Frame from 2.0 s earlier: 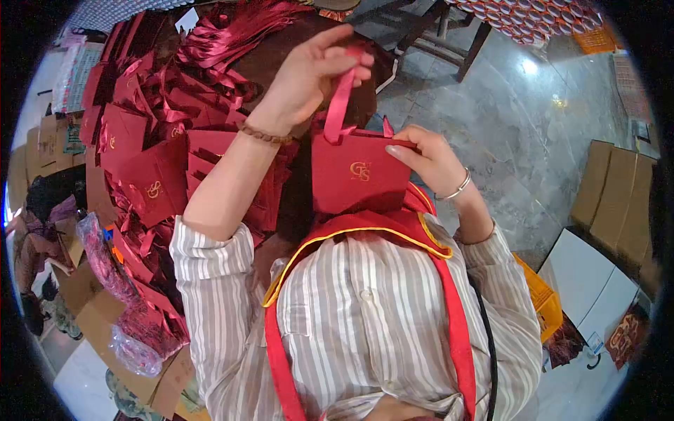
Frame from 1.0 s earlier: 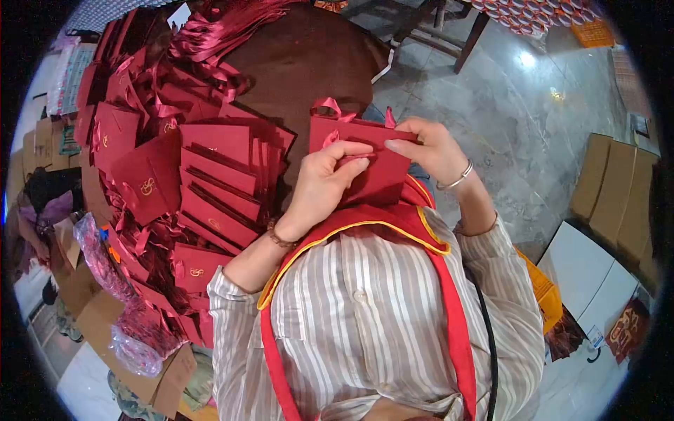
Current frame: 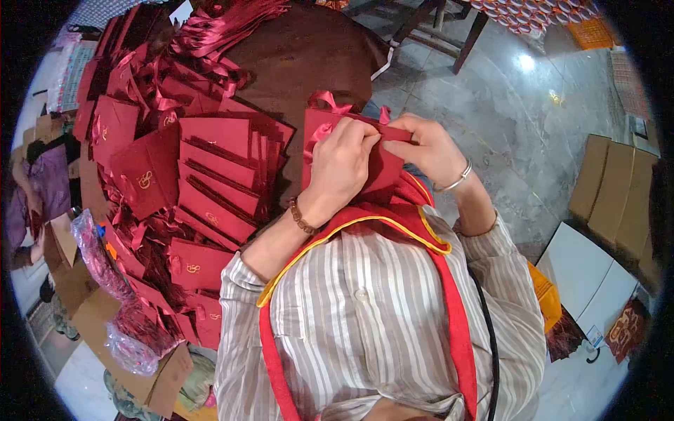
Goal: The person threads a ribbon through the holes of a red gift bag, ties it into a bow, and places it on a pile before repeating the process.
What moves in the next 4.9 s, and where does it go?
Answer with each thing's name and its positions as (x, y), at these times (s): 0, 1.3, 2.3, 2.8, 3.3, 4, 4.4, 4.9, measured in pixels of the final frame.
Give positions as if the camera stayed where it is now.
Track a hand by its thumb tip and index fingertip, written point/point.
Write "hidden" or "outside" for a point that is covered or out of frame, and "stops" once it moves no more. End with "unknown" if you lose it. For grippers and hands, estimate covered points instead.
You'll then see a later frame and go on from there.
red gift bag with gold logo: (371, 161) (377, 166) (381, 169) (385, 170) (386, 170) (354, 179) (350, 178) (349, 173)
red satin ribbon: (321, 133) (321, 140) (322, 143) (318, 151) (321, 150) (364, 169) (363, 164) (375, 147)
left hand: (373, 137)/(370, 134) (375, 145)/(374, 140) (380, 147)/(381, 142) (382, 148)/(379, 147) (381, 149)/(380, 145) (368, 145)/(364, 141) (369, 152)/(361, 146) (372, 135)/(365, 137)
right hand: (390, 147)/(382, 137) (393, 148)/(388, 137) (396, 151)/(393, 133) (397, 153)/(400, 144) (397, 153)/(399, 150) (391, 169)/(387, 158) (389, 164)/(384, 153) (389, 159)/(387, 147)

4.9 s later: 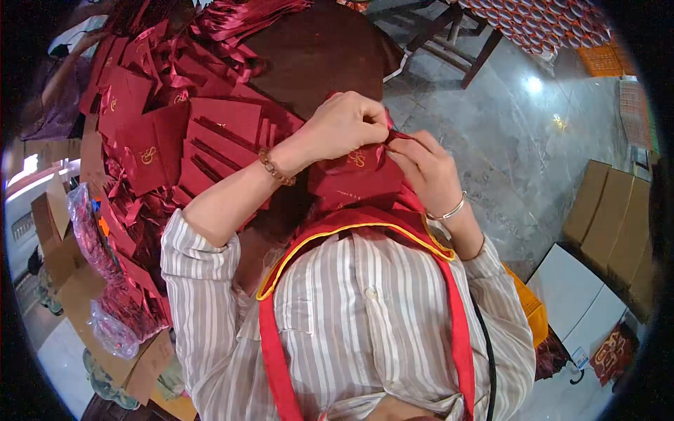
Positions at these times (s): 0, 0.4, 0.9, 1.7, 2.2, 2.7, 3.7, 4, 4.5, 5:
red gift bag with gold logo: (356, 168) (352, 170) (358, 154) (145, 264) (215, 321) (216, 289) (176, 296) stops
red satin ribbon: (383, 145) (405, 101) (377, 122) (102, 277) (187, 333) (188, 298) (161, 290) stops
red gift bag with gold logo: hidden hidden hidden hidden hidden hidden (216, 182) (217, 175) (297, 128) (339, 129)
left hand: (382, 133)/(375, 135) (418, 54)/(413, 64) (334, 102)/(336, 84) (120, 301)/(114, 293) (193, 345)/(189, 343) (189, 306)/(182, 313) (240, 226)/(210, 204) (247, 210)/(224, 186) (282, 120)/(259, 88) (331, 89)/(331, 86)
right hand: (396, 158)/(396, 146) (392, 159)/(392, 149) (404, 137)/(404, 137) (255, 131)/(232, 111) (186, 217)/(164, 209) (201, 203)/(173, 187) (234, 181)/(229, 161) (229, 175)/(215, 136) (313, 91)/(294, 84) (352, 101)/(352, 90)

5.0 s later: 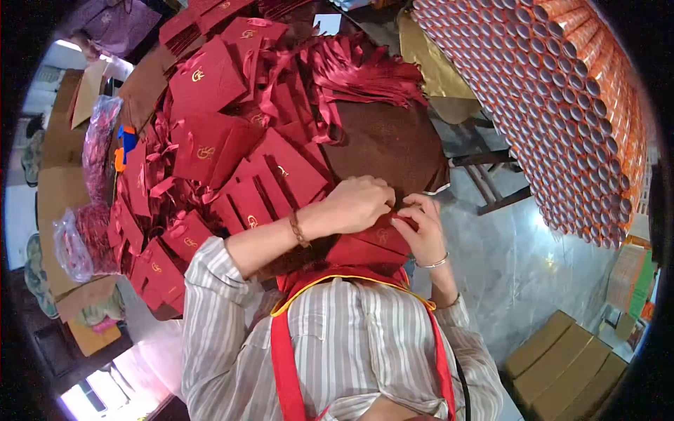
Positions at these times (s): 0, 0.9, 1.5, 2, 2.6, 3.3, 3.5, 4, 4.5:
red gift bag with gold logo: (374, 239) (386, 233) (374, 237) (379, 242) (379, 245) (381, 250) (382, 250) (384, 253) (389, 256)
red satin ribbon: hidden (386, 110) (260, 87) (357, 154) (358, 161) (347, 190) (352, 184) (353, 184) (353, 191)
left hand: (386, 208)/(386, 202) (374, 103)/(374, 98) (244, 79)/(255, 57) (365, 187)/(372, 189) (365, 206)/(364, 205) (367, 237)/(366, 235) (369, 222)/(368, 220) (368, 226)/(369, 219) (380, 235)/(379, 232)
right hand: (394, 222)/(399, 214) (402, 214)/(412, 214) (389, 216)/(392, 203) (387, 221)/(388, 220) (386, 218)/(386, 220) (392, 220)/(391, 221) (388, 229)/(386, 224) stops

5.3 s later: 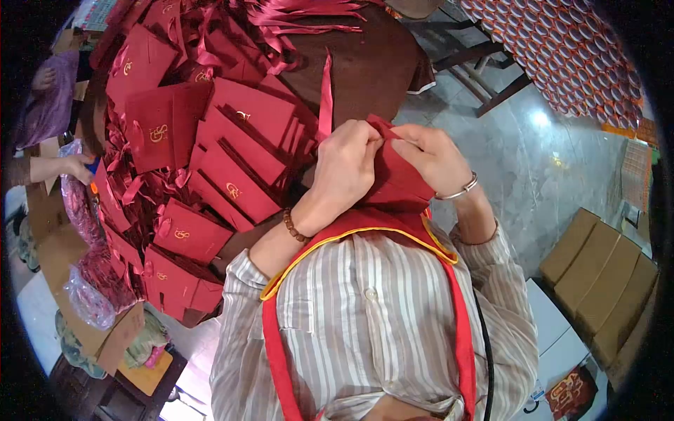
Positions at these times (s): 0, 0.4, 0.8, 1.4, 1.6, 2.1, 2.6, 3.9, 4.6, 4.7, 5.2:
red satin ribbon: (325, 103) (326, 104) (325, 103) (324, 105) (324, 106) (322, 106) (320, 108) (323, 114) (321, 111) (321, 113) (318, 117)
left hand: (374, 140)/(373, 137) (374, 143)/(372, 135) (369, 144)/(370, 136) (374, 141)/(371, 139) (373, 143)/(371, 140) (371, 145)/(369, 142) (376, 144)/(375, 142) (380, 149)/(379, 145) (371, 147)/(368, 145) (374, 151)/(373, 149) (366, 153)/(369, 150)

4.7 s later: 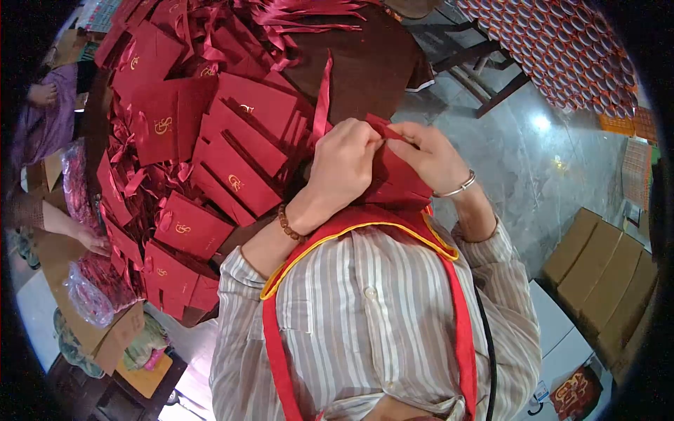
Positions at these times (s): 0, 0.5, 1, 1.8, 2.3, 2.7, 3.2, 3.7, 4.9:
red gift bag with gold logo: (392, 169) (391, 170) (390, 171) (396, 172) (396, 174) (390, 174) (376, 175) (373, 175) (383, 177)
red satin ribbon: (322, 103) (319, 107) (324, 105) (323, 110) (324, 112) (325, 111) (320, 110) (318, 111) (319, 118)
left hand: (374, 140)/(373, 138) (367, 142)/(369, 139) (373, 137)/(372, 135) (379, 148)/(378, 144) (379, 149)/(382, 145) (358, 152)/(358, 144) (340, 146)/(338, 143) (343, 145)/(341, 142) (359, 160)/(353, 158)
right hand: (391, 144)/(385, 135) (393, 146)/(385, 134) (393, 147)/(385, 136) (399, 145)/(389, 135) (400, 155)/(393, 139) (403, 152)/(396, 141) (376, 151)/(369, 146) (369, 150)/(366, 145) (378, 155)/(370, 148)

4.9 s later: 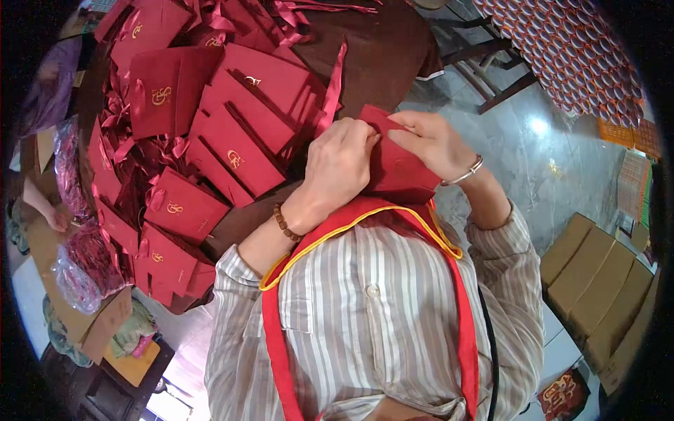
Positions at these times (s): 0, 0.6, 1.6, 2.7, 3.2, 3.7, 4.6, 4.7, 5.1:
red gift bag with gold logo: (395, 160) (399, 165) (403, 165) (398, 168) (403, 168) (411, 175) (394, 176) (385, 180) (374, 171)
red satin ribbon: (333, 93) (333, 95) (335, 95) (343, 88) (339, 94) (341, 99) (385, 164) (377, 167) (341, 154)
left hand: (372, 139)/(366, 137) (379, 136)/(376, 135) (388, 141)/(387, 135) (389, 134)/(385, 127) (391, 139)/(390, 134) (396, 160)/(394, 153) (389, 127)/(388, 120) (384, 115)/(378, 115) (383, 130)/(375, 127)
right hand: (392, 136)/(383, 129) (397, 141)/(388, 129) (407, 138)/(400, 128) (408, 147)/(400, 138) (411, 144)/(402, 134) (414, 153)/(406, 133) (410, 154)/(399, 135) (403, 158)/(395, 141) (399, 157)/(399, 148)

